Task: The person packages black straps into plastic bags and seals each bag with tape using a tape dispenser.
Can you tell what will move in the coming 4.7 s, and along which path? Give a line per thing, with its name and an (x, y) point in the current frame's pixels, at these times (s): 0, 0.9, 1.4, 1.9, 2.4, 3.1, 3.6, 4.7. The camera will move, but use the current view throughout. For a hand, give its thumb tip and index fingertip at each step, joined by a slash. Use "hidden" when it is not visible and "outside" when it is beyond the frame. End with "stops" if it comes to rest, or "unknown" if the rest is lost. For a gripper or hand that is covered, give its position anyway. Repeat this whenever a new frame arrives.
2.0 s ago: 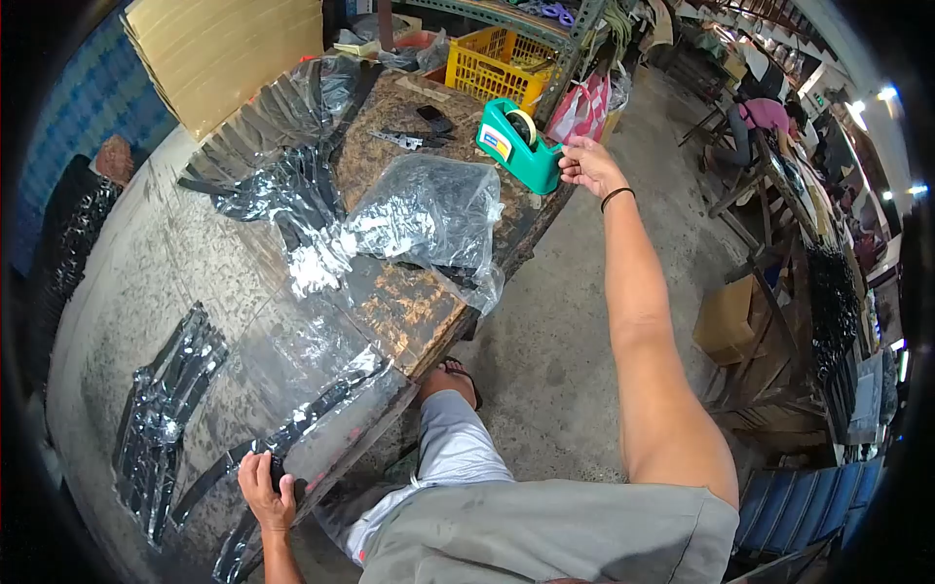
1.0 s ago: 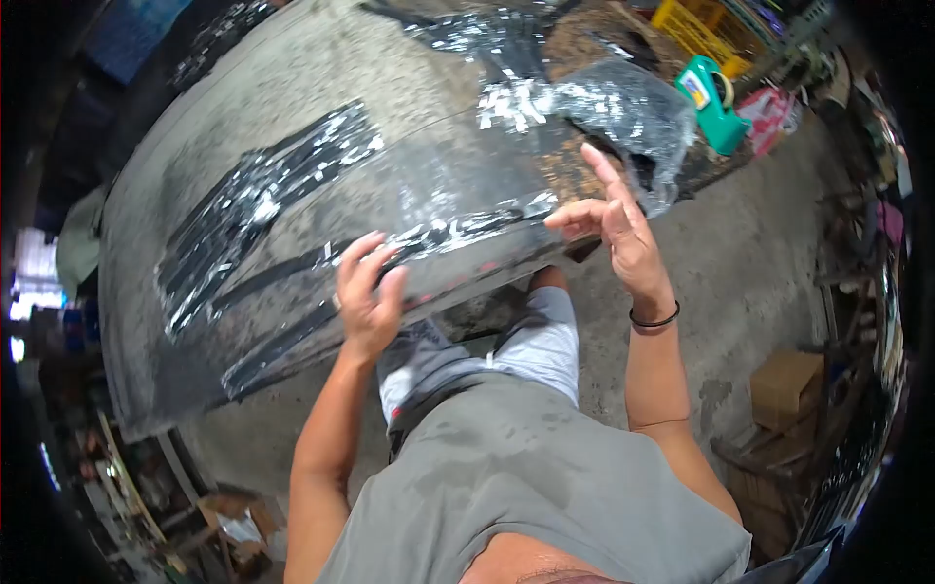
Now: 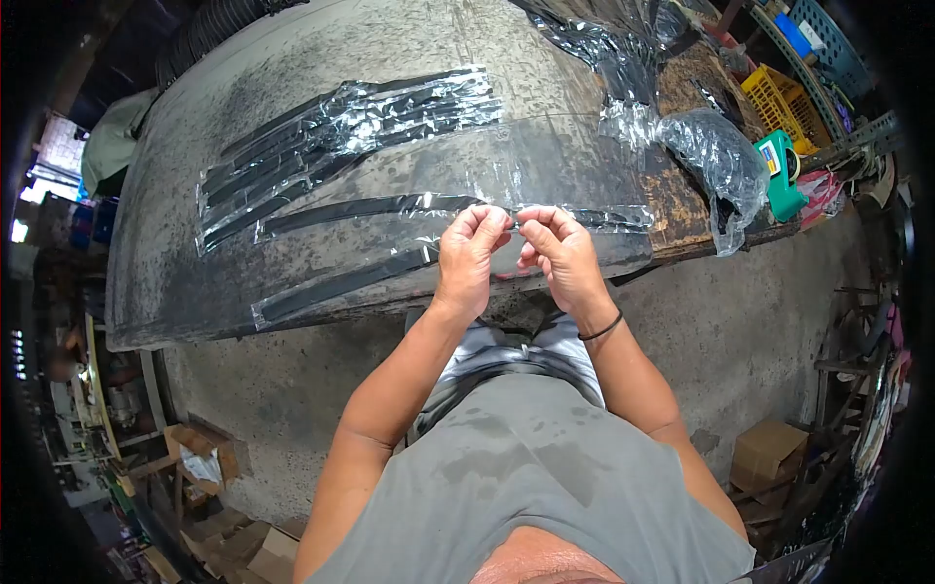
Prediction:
black Y-shaped strap in clear plastic sleeve: (450, 219) (472, 224) stops
piece of clear tape: (514, 223) (512, 180) (503, 175) (504, 175) (507, 170) (485, 201) (479, 206) (478, 214)
left hand: (495, 213)/(502, 214) (480, 234)/(478, 204) (485, 231)/(482, 205) (478, 253)/(475, 226) (488, 261)/(490, 229) (486, 258)/(484, 231) stops
right hand: (529, 223)/(522, 219) (530, 207)/(513, 174) (515, 208)/(504, 172) (513, 209)/(504, 172) (512, 209)/(508, 167) (489, 205)/(498, 199) (486, 214)/(494, 207) (485, 221)/(494, 206)

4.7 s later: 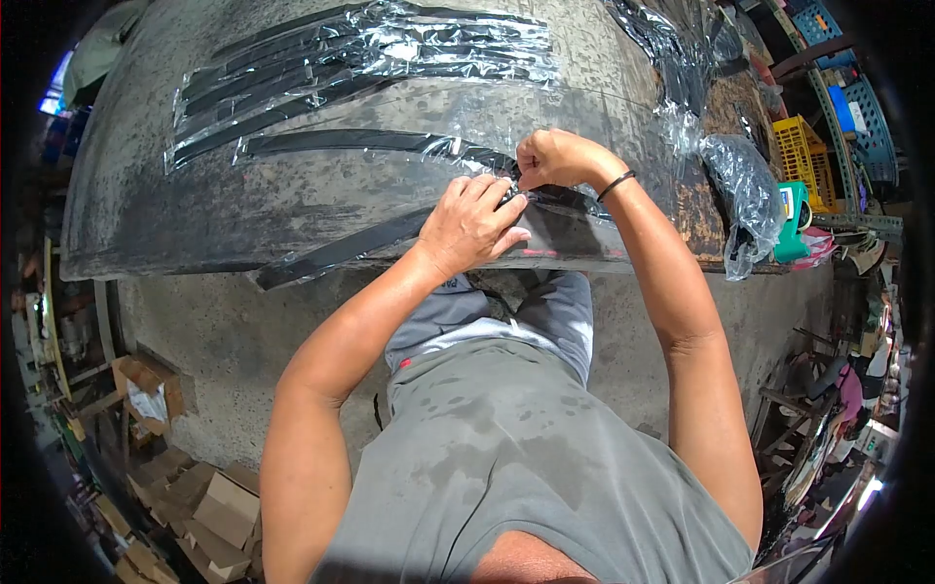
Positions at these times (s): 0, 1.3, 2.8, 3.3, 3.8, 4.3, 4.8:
black Y-shaped strap in clear plastic sleeve: (479, 175) (487, 171) (530, 139) (624, 158) (489, 142) (458, 165) (491, 184)
left hand: (522, 235)/(522, 200) (520, 233)/(522, 203) (414, 216)/(428, 201) (572, 322)/(597, 248) (314, 156)/(338, 109) (469, 190)/(471, 158) (512, 213)/(517, 183)

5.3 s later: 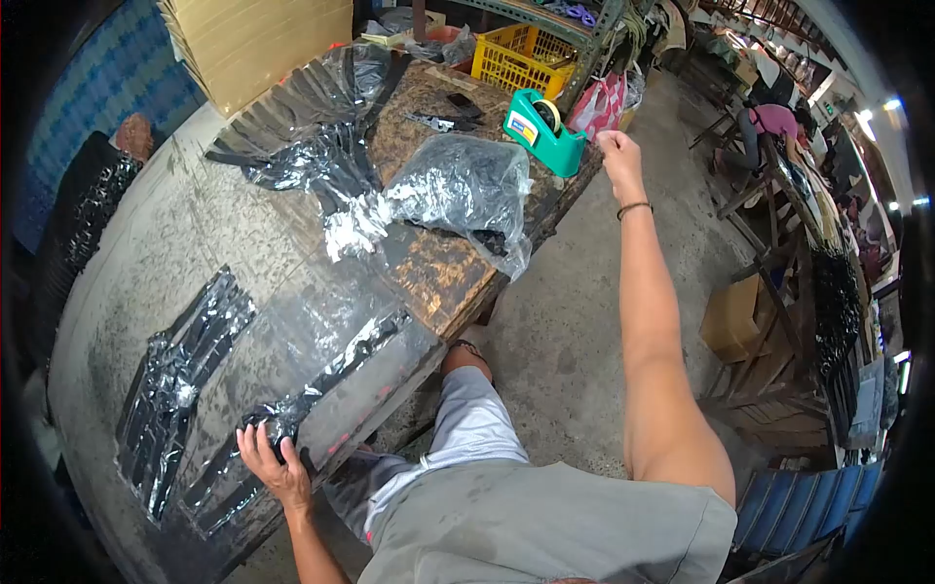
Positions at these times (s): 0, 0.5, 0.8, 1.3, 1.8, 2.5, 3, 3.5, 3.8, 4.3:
piece of clear tape: hidden hidden hidden (582, 141) (582, 145) (466, 313) (313, 404) (299, 407) (277, 384) (272, 403)
left hand: (280, 442)/(259, 425) (280, 438)/(259, 423) (279, 439)/(261, 425) (277, 440)/(259, 425) (275, 440)/(257, 425) (319, 415)/(317, 401) (291, 412)/(294, 406) (301, 457)/(277, 439) (316, 451)/(288, 434) (321, 447)/(290, 429)
right hand: (605, 132)/(601, 136) (568, 119)/(571, 123) (581, 132)/(587, 129) (584, 139)/(590, 134) (584, 141)/(590, 134) (481, 286)/(471, 242) (317, 388)/(309, 349) (297, 403)/(302, 401) (275, 383)/(284, 380) (278, 409)/(285, 401)

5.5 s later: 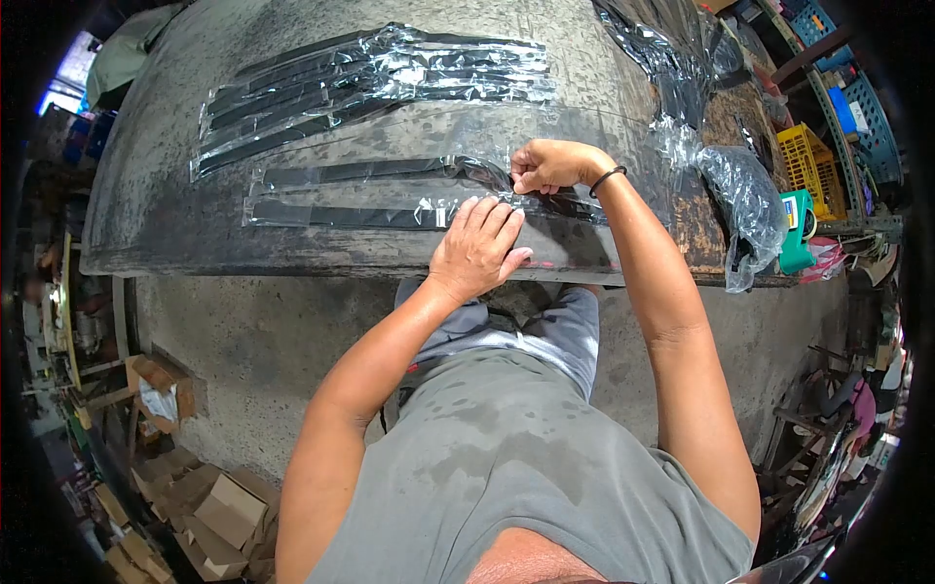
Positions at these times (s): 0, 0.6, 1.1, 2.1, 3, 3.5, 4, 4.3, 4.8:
black Y-shaped strap in clear plastic sleeve: (470, 191) (472, 191) (470, 190) (479, 193) (469, 202) (508, 260) (639, 289) (642, 239) (393, 99)
right hand: (515, 191)/(526, 187) (518, 202)/(535, 180) (514, 183)/(538, 137) (508, 220)/(531, 166) (600, 283)/(616, 234) (689, 261)/(683, 252) (853, 183)/(849, 167) (860, 128)/(852, 110) (655, 41)/(648, 28)

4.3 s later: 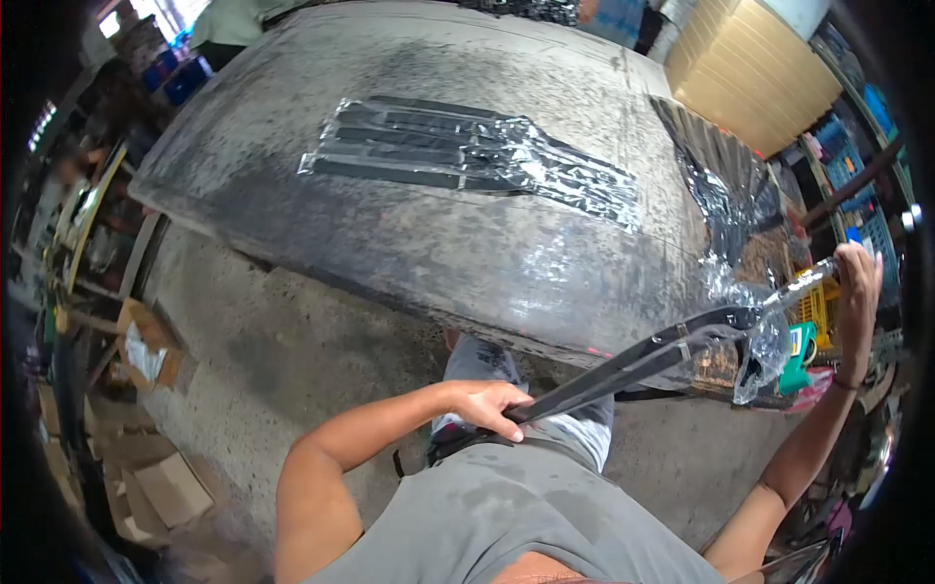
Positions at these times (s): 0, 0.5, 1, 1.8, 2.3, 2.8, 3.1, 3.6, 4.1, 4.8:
black Y-shaped strap in clear plastic sleeve: (687, 343) (504, 170) (490, 144) hidden hidden hidden hidden hidden hidden hidden
small black strap loop: hidden hidden hidden hidden hidden hidden hidden (752, 379) (749, 414) (718, 352)
left hand: (519, 440)/(532, 426) (356, 193)/(361, 184) (371, 133)/(368, 107) (253, 8)/outside unknown
right hand: (850, 264)/(847, 252) (727, 199)/(725, 189) (606, 180)/(607, 177) (682, 311)/(691, 294) (689, 373)/(698, 362) (711, 390)/(717, 382) (748, 419)/(750, 413) (750, 377)/(752, 383) (750, 398)/(752, 404) (719, 342)/(721, 339)

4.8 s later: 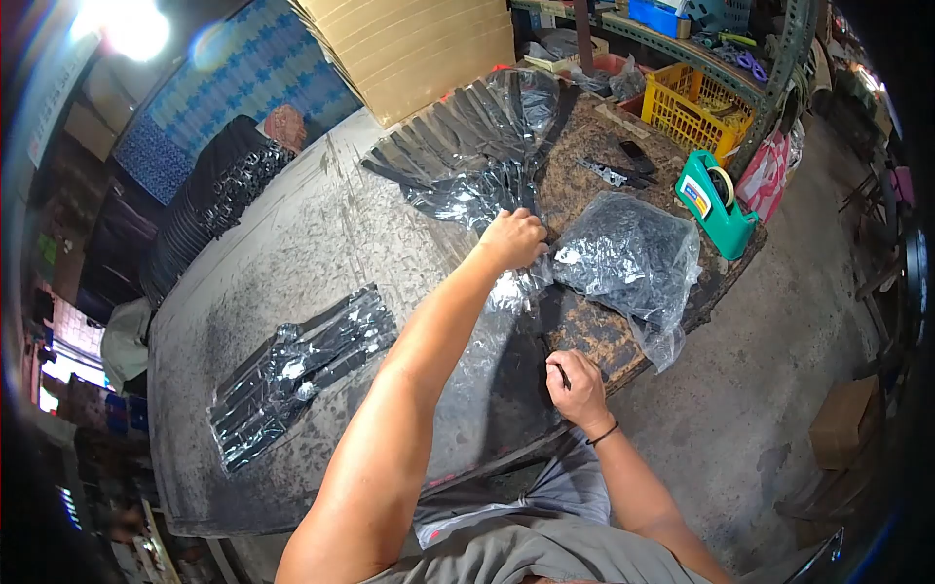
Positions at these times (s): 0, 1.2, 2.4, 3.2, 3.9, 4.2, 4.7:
small black strap loop: (562, 377) (562, 372) (453, 429) (449, 440) (453, 440) (451, 441) (443, 423)
black strap in clear plastic sleeve: (532, 204) (488, 209) (394, 426) (405, 428) (408, 423) (408, 418) (429, 442)
left hand: (542, 245)/(535, 236) (481, 234)/(481, 229) (377, 415)/(366, 417) (386, 410)/(386, 393) (397, 433)/(410, 415) (413, 428)/(421, 421) (438, 463)/(431, 449)
right hand: (555, 366)/(554, 361) (551, 364)/(555, 359) (422, 433)/(428, 414) (421, 444)/(425, 441) (426, 441)/(424, 435) (423, 441)/(425, 440) (414, 432)/(421, 426)

